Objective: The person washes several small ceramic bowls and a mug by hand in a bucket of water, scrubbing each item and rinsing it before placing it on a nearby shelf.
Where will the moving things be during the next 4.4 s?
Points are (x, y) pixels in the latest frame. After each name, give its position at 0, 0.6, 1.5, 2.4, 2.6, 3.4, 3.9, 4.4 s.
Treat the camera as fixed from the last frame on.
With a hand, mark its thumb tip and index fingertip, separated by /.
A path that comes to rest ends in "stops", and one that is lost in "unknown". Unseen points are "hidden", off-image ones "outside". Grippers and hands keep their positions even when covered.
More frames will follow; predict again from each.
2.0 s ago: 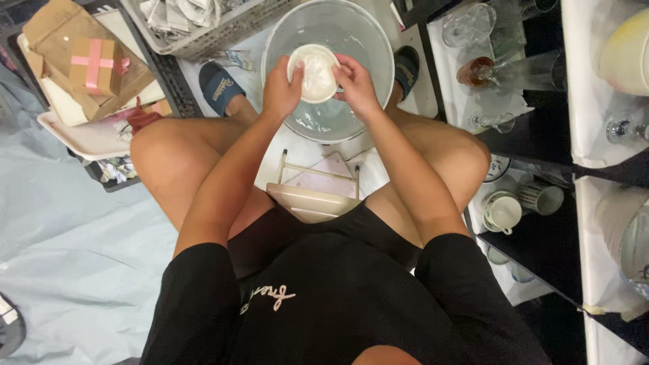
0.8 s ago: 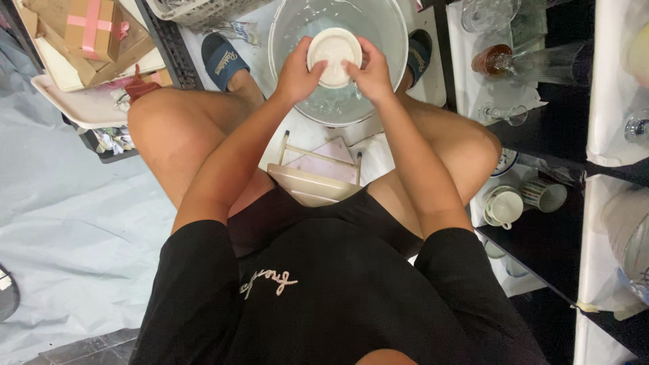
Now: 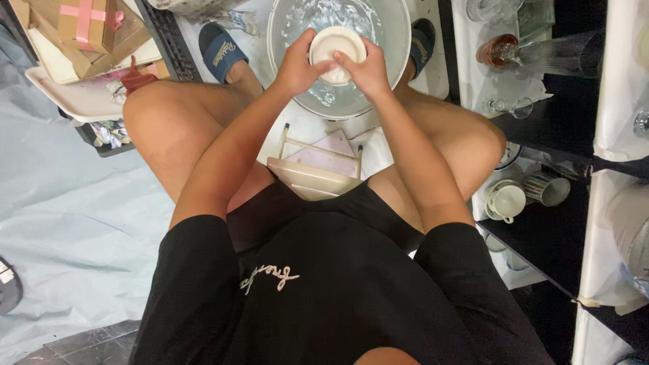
small white ceramic bowl: (338, 55) (337, 51) (357, 53) (361, 51) (408, 62) outside outside outside
left hand: (333, 65)/(322, 45) (334, 67)/(321, 43) (312, 57)/(326, 29) (340, 57)/(358, 28) (374, 45)/(389, 17) (534, 252)/(505, 241) (535, 254)/(553, 242) (544, 239)/(568, 229)
right hand: (336, 55)/(341, 43) (334, 53)/(345, 40) (360, 52)/(355, 41) (347, 50)/(349, 38) (372, 49)/(382, 41) (472, 276)/(499, 274) (557, 247)/(566, 255) outside

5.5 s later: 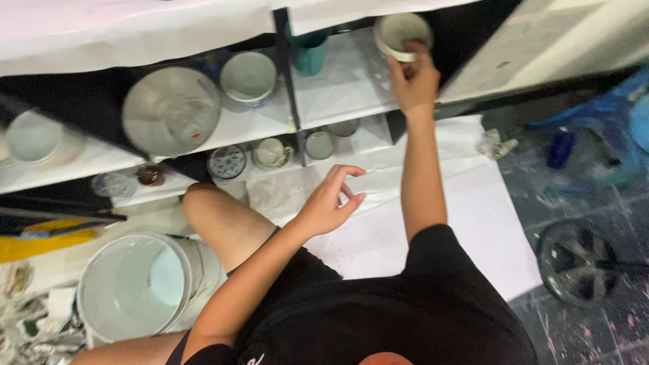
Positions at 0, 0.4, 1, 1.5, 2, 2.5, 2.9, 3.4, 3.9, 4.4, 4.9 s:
teal mug: (308, 49) (308, 49) (351, 115) (307, 170) (170, 268) (206, 252) (229, 247) (188, 264) (149, 284) (144, 288) (161, 276)
left hand: (364, 198)/(364, 175) (359, 194)/(359, 169) (348, 179)/(335, 150) (355, 185)/(332, 137) (240, 257)/(198, 236) (213, 255)/(191, 251) (216, 259)/(192, 255) (235, 264)/(197, 250) (217, 264)/(180, 249) (219, 260)/(188, 251) (227, 257)/(196, 248)
right hand: (391, 60)/(408, 43) (332, 79)/(335, 64) (383, 127)/(379, 131) (391, 166)/(382, 167) (214, 210)/(230, 215) (238, 229)/(248, 221) (262, 227)/(267, 220) (240, 217)/(247, 220) (221, 227)/(228, 233) (207, 252)/(188, 257) (244, 255)/(222, 258)

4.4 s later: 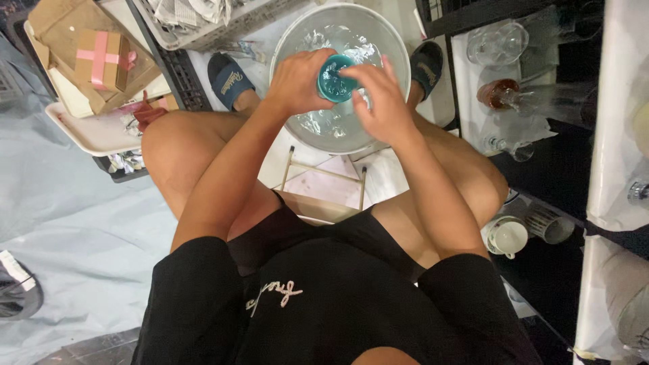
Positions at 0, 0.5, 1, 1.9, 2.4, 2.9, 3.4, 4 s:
teal mug: (337, 78) (342, 76) (341, 77) (324, 84) (328, 113) (337, 89) (337, 89) (342, 80)
left hand: (335, 98)/(335, 56) (332, 97)/(332, 57) (331, 95)/(334, 57) (318, 106)/(317, 69) (315, 125)/(333, 91) (345, 107)/(327, 81) (337, 110)/(329, 85) (340, 98)/(341, 64)
right hand: (356, 96)/(344, 76) (345, 121)/(331, 95) (342, 111)/(331, 94) (362, 114)/(355, 98) (364, 109)/(357, 88) (368, 106)/(364, 83) (371, 104)/(365, 80) (375, 93)/(360, 76)

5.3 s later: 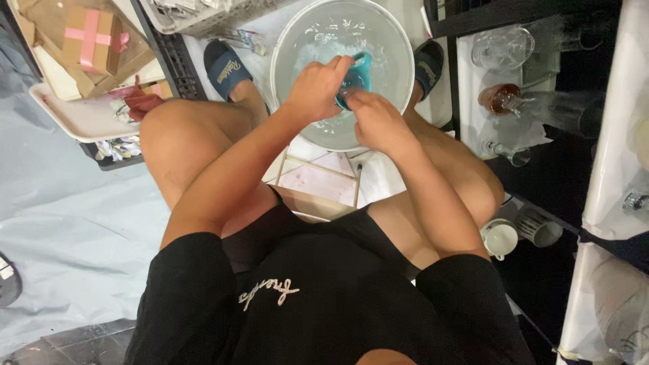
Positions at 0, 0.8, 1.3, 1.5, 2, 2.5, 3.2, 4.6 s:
teal mug: (352, 80) (349, 80) (339, 86) (342, 89) (342, 97) (331, 86) (327, 91) (362, 70)
left hand: (339, 92)/(348, 62) (333, 104)/(343, 66) (322, 108)/(332, 69) (325, 114)/(336, 73) (339, 119)/(330, 95) (333, 111)/(319, 81) (323, 108)/(312, 79) (360, 96)/(356, 57)
right hand: (362, 118)/(345, 92) (369, 113)/(342, 101) (389, 116)/(361, 92) (393, 112)/(364, 92) (385, 118)/(368, 94) (379, 120)/(369, 93) (381, 108)/(370, 84) (369, 106)/(352, 89)

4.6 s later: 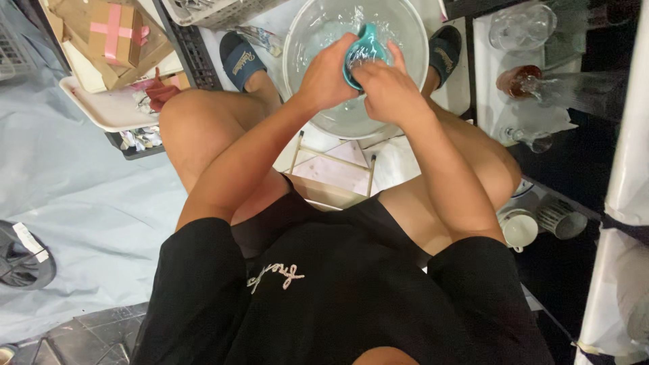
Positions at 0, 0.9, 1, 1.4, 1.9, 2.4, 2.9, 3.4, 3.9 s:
teal mug: (365, 58) (359, 66) (358, 66) (354, 62) (351, 76) (352, 81) (351, 78) (362, 58) (363, 30)
left hand: (364, 85)/(359, 45) (357, 86)/(353, 52) (356, 88)/(353, 52) (350, 93)/(345, 46) (346, 100)/(338, 68) (342, 110)/(352, 71) (358, 76)/(343, 32) (338, 63)/(329, 25) (330, 61)/(324, 20)
right hand: (373, 95)/(356, 78) (375, 103)/(354, 90) (382, 102)/(359, 89) (388, 99)/(375, 78) (384, 96)/(373, 70) (382, 94)/(376, 55) (365, 70)/(356, 58) (370, 39)/(371, 52) (365, 45)/(373, 55)

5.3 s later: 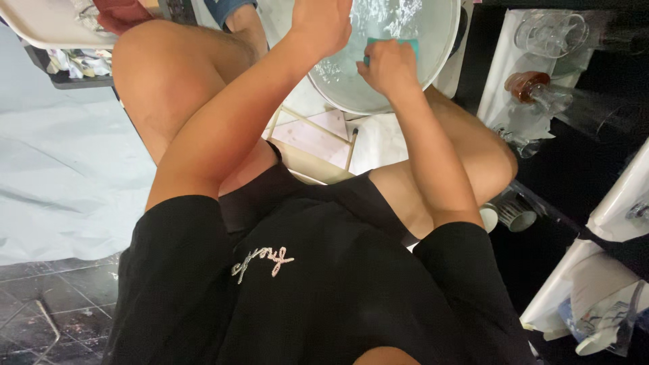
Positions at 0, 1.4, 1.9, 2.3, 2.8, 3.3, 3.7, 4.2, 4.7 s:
teal mug: (391, 51) (364, 22) (372, 30) (370, 41) (370, 44) (373, 41) (376, 23) (351, 40) (374, 21)
left hand: (345, 22)/(342, 5) (339, 35)/(347, 10) (356, 56)/(364, 17) (358, 63)/(375, 25) (360, 61)/(392, 23) (360, 45)/(395, 30) (374, 49)/(376, 5) (375, 12)/(344, 33) (381, 41)/(366, 4)
right hand: (359, 64)/(371, 62) (378, 39)/(378, 44) (404, 29)/(390, 29) (391, 33)/(382, 27) (375, 43)/(371, 30) (377, 44)/(372, 42) (367, 52)/(372, 28) (379, 27)/(366, 44) (411, 9)/(398, 23)

